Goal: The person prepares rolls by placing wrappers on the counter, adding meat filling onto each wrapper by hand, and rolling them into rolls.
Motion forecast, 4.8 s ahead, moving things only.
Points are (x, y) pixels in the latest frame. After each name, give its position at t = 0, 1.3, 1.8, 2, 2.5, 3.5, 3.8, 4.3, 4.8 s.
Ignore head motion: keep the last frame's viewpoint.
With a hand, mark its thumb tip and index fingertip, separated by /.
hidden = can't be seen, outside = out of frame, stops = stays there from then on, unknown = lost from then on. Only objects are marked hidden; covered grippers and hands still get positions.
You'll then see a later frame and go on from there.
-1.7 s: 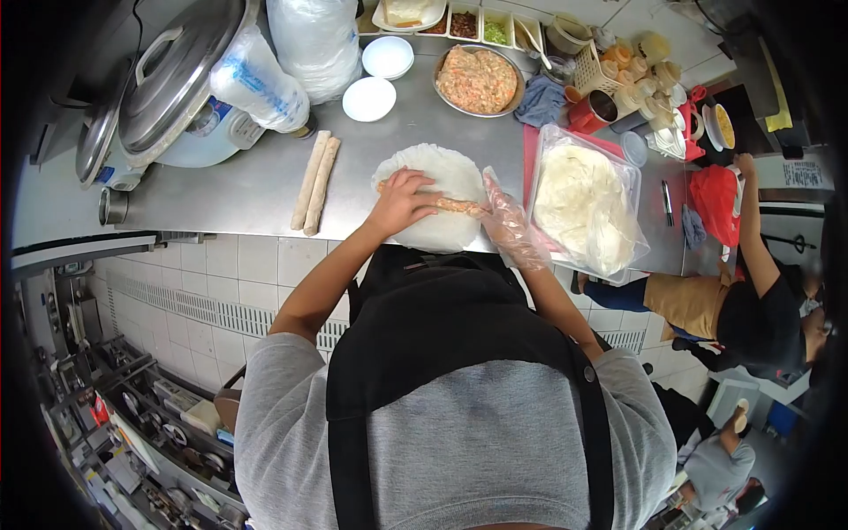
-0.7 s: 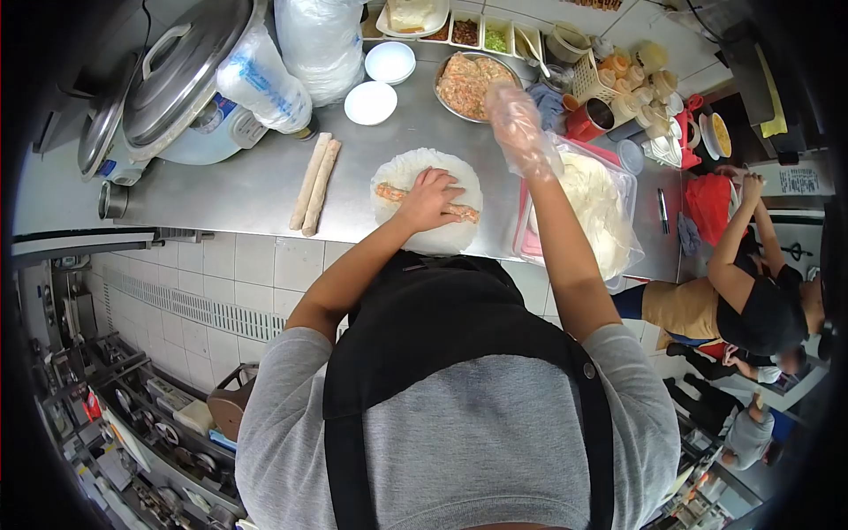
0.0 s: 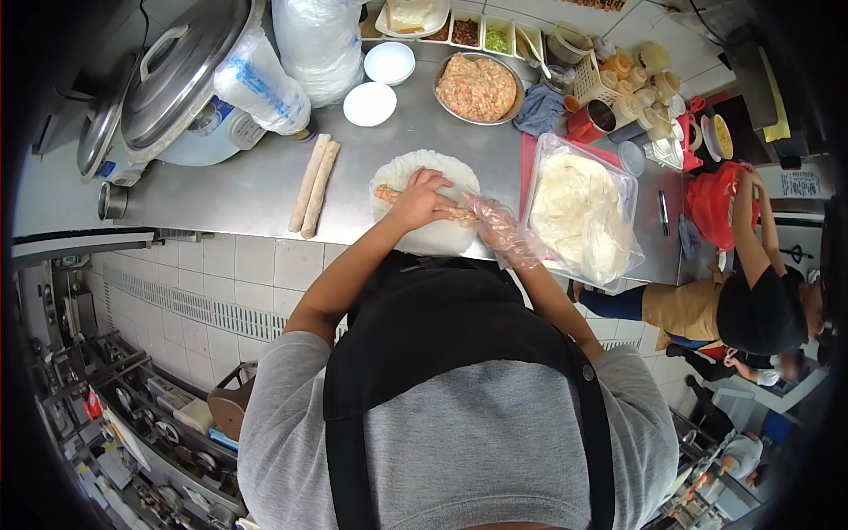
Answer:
left hand: (447, 222)/(454, 205) (416, 214)/(427, 172) (388, 202)/(398, 172) (382, 201)/(393, 172) (380, 207)/(386, 169) (396, 202)/(401, 193) (382, 198)/(387, 192) (383, 202)/(385, 173) (392, 237)/(399, 211)
right hand: (473, 220)/(467, 192) (432, 211)/(432, 167) (466, 224)/(467, 186) (471, 225)/(474, 188) (471, 218)/(478, 181) (455, 223)/(459, 194) (460, 230)/(461, 201) (442, 249)/(450, 219) (453, 251)/(462, 222)

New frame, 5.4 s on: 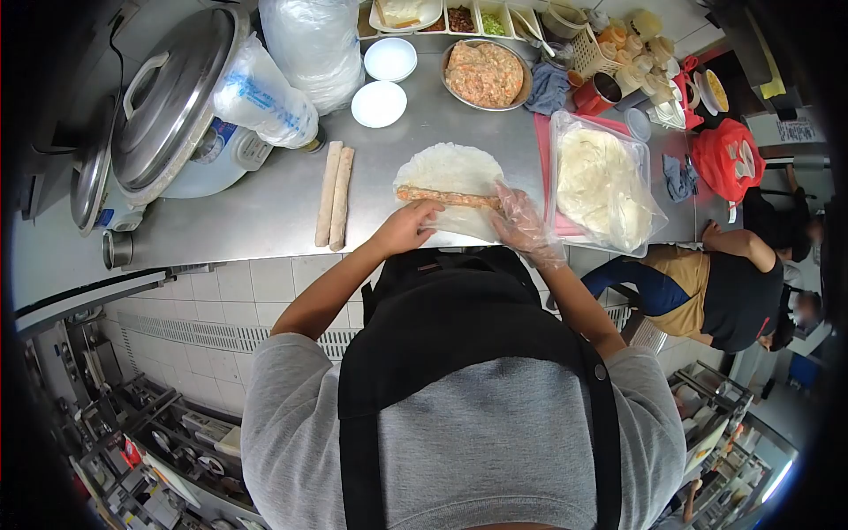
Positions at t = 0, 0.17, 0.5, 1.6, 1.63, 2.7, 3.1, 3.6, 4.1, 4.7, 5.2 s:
left hand: (434, 233)/(440, 211) (434, 233)/(439, 209) (435, 232)/(447, 217) (438, 207)/(457, 200) (437, 203)/(457, 196) (449, 207)/(458, 168) (466, 217)/(464, 193) (483, 227)/(484, 204) (488, 222)/(487, 204) (435, 211)/(430, 192) (473, 220)/(469, 199)
right hand: (497, 219)/(496, 183) (496, 218)/(500, 180) (491, 234)/(488, 205) (488, 228)/(493, 197) (489, 223)/(493, 192) (468, 205)/(467, 168) (476, 170)/(470, 156) (482, 172)/(468, 154) (473, 172)/(461, 150) (466, 175)/(450, 153) (463, 172)/(451, 153)

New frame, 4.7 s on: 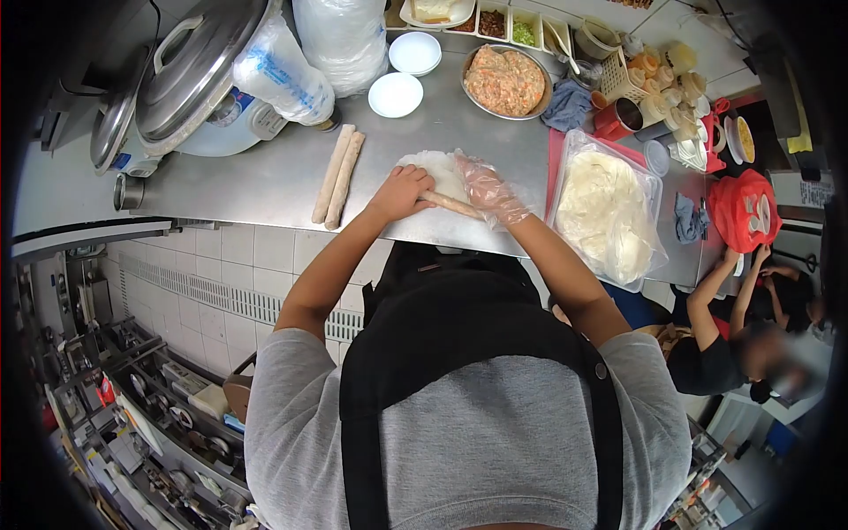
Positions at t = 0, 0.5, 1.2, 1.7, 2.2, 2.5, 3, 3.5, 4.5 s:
left hand: (431, 207)/(430, 189) (467, 223)/(467, 202) (460, 231)/(461, 207) (436, 220)/(434, 201) (415, 210)/(416, 192) (415, 208)/(415, 193) (422, 194)/(422, 182) (431, 195)/(435, 184) (440, 124)/(430, 112)
right hand: (469, 177)/(457, 153) (466, 174)/(457, 154) (459, 193)/(454, 164) (460, 189)/(455, 170) (433, 196)/(433, 169) (440, 220)/(446, 191) (482, 224)/(476, 211) (481, 216)/(475, 199) (482, 206)/(475, 192)

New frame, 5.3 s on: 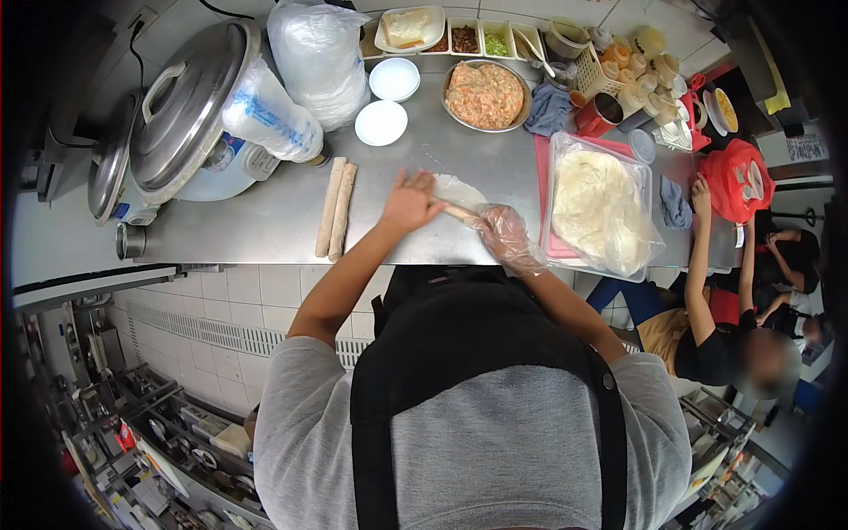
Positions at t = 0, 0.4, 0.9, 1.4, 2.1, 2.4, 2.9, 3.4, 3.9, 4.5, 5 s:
round white spring roll wrapper: (453, 207) (447, 199) (450, 187) (459, 175) (461, 185) (458, 182) (447, 175) (462, 163) (441, 199) (442, 187) (453, 173)
left hand: (449, 208)/(437, 183) (421, 193)/(411, 172) (434, 181)/(433, 177) (455, 184)/(454, 169) (483, 208)/(484, 186) (497, 197)/(494, 190) (490, 180)/(481, 171) (501, 157)/(500, 144) (412, 182)/(388, 162) (481, 198)/(477, 190) (492, 185)/(489, 172)
right hand: (482, 224)/(484, 216) (483, 212)/(485, 208) (472, 203)/(467, 191) (478, 185)/(476, 163) (503, 204)/(505, 198) (502, 198)/(499, 191) (486, 176)/(484, 168) (482, 162)/(475, 150) (480, 215)/(482, 203) (483, 197)/(482, 191) (485, 168)/(478, 154)

